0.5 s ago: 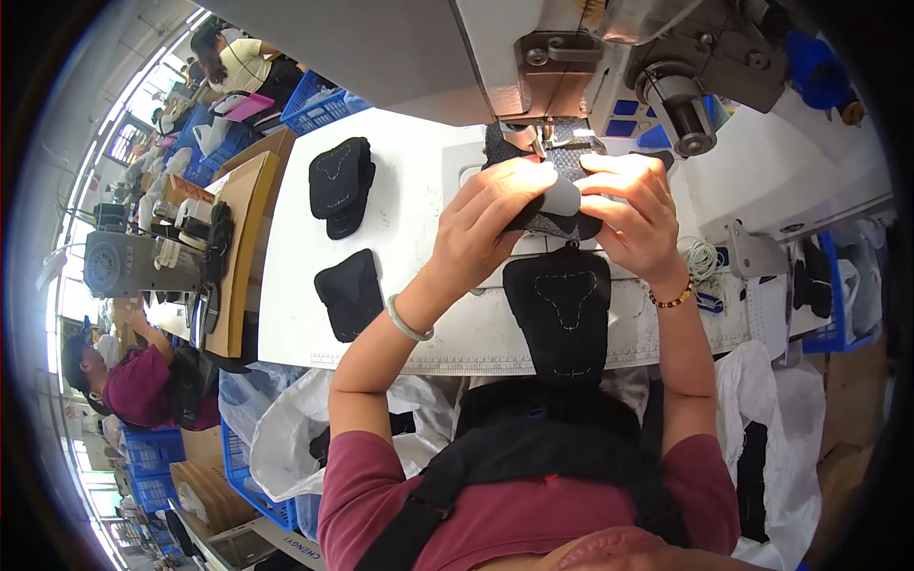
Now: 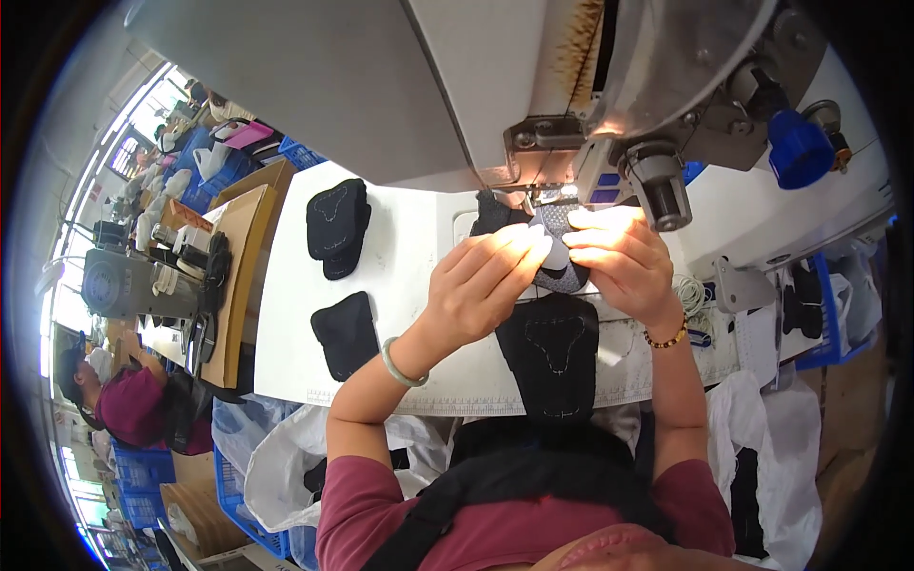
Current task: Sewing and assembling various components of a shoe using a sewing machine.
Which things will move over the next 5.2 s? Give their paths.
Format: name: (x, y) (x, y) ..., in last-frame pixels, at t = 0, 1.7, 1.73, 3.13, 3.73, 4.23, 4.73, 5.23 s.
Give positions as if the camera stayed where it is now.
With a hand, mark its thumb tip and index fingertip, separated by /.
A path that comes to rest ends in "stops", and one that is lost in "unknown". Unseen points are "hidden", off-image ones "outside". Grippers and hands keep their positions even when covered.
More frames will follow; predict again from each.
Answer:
black and grey mesh shoe piece with grey patch: (551, 243) (529, 216) (531, 217) (538, 218) (515, 246) (535, 252) (545, 249) (536, 234)
left hand: (519, 265)/(537, 242) (487, 213)/(502, 204) (488, 214)/(504, 205) (501, 249)/(516, 231) (493, 253)/(517, 221) (494, 275)/(527, 235) (503, 274)/(532, 238) (503, 252)/(526, 220)
right hand: (585, 261)/(578, 254) (551, 240)/(553, 219) (552, 239)/(555, 219) (556, 238)/(560, 220) (565, 248)/(563, 235) (559, 275)/(549, 261) (573, 272)/(569, 265) (565, 263)/(560, 250)

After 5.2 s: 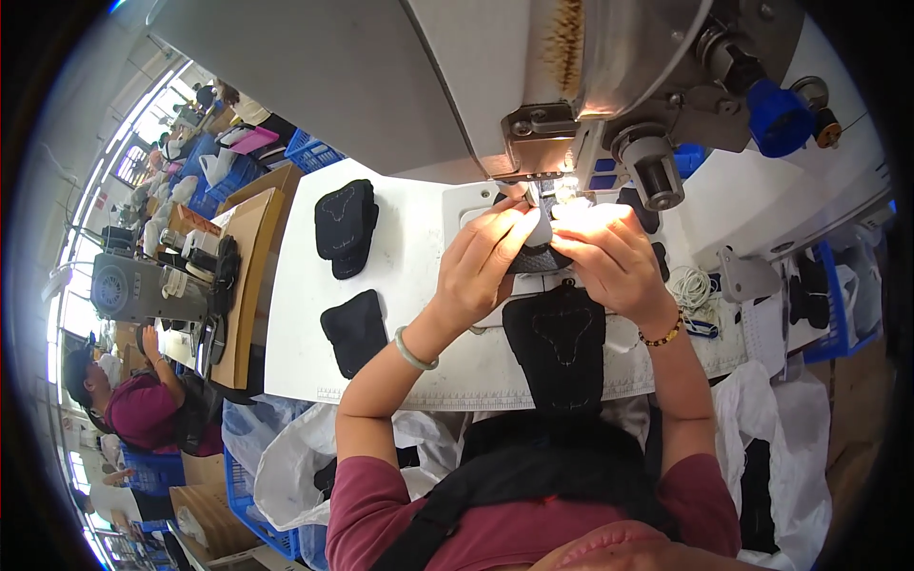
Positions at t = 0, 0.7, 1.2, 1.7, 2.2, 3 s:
black and grey mesh shoe piece with grey patch: (540, 228) (529, 217) (511, 206) (505, 214) (511, 239) (518, 244)
left hand: (508, 247)/(529, 215) (504, 216)/(514, 194) (479, 164)/(484, 164) (498, 189)/(521, 191) (505, 207)/(516, 198) (506, 210)/(511, 196)
right hand: (569, 256)/(563, 243) (562, 241)/(554, 223) (553, 233)/(551, 216) (560, 232)/(555, 217) (543, 258)/(528, 240) (564, 262)/(544, 247)

